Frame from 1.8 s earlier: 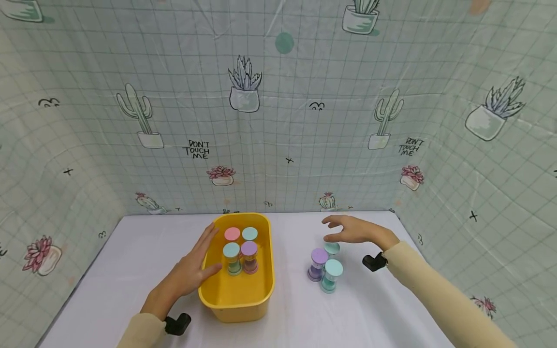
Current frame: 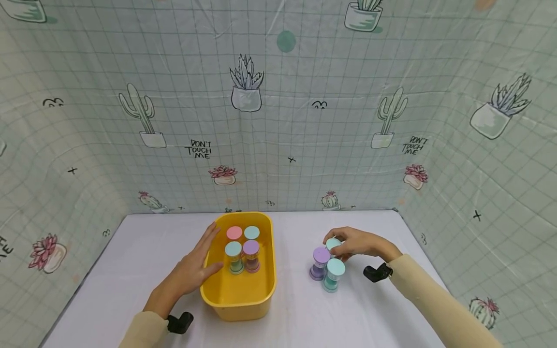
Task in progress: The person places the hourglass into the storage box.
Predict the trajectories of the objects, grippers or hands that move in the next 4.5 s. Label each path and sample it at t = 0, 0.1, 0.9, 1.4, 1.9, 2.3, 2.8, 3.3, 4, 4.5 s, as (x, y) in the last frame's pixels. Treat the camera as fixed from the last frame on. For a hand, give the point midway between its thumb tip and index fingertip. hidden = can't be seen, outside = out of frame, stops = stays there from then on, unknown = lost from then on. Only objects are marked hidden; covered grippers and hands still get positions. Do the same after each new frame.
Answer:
teal hourglass: (332, 250) (332, 250) (332, 231) (308, 209) (274, 211) (254, 239) (241, 264) (238, 274) (233, 275) (232, 275)
right hand: (328, 249) (330, 249) (329, 228) (306, 206) (272, 210) (250, 234) (239, 260) (237, 272) stops

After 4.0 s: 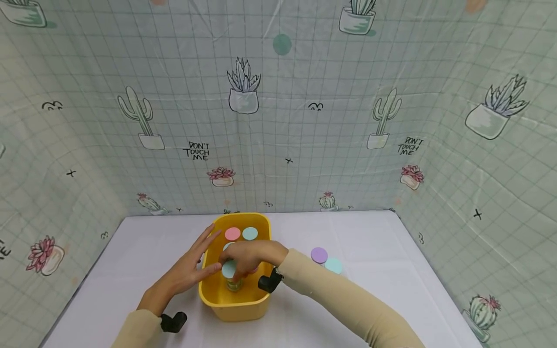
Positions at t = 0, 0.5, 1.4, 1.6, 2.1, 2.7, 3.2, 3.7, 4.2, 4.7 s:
purple hourglass: (319, 257) (319, 257) (319, 257) (319, 257) (317, 263) (318, 263) (311, 260) (303, 249) (297, 225) (274, 220)
right hand: (230, 274) (231, 271) (285, 224) (300, 237) (314, 260) (312, 262) (306, 257) (298, 246) (290, 221) (266, 217)

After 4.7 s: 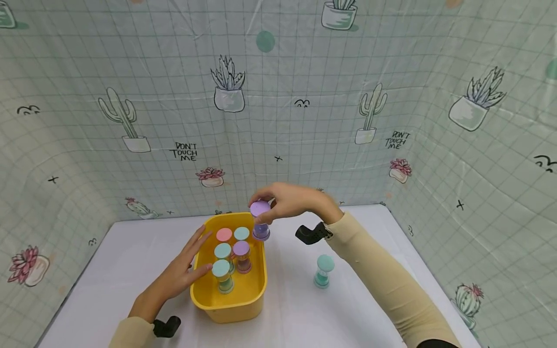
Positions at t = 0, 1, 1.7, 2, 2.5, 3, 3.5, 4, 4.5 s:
purple hourglass: (261, 220) (240, 264) (241, 274) stops
right hand: (256, 216) (237, 264) (240, 273) (242, 273) (237, 267) (235, 267) (233, 262) (248, 234) (307, 236)

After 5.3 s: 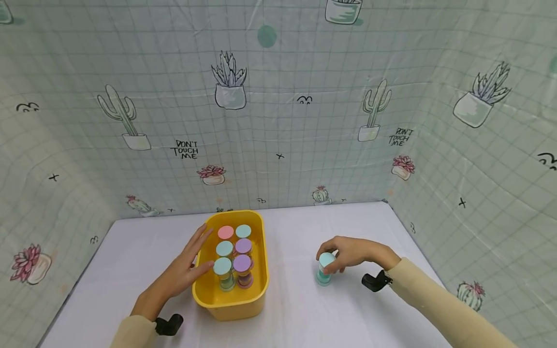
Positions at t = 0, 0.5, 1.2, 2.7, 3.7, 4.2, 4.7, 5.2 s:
teal hourglass: (326, 269) (317, 258) (274, 227) (235, 283) stops
right hand: (322, 265) (313, 252) (267, 222) (233, 280) (233, 287) (234, 287) (233, 283) (232, 278)

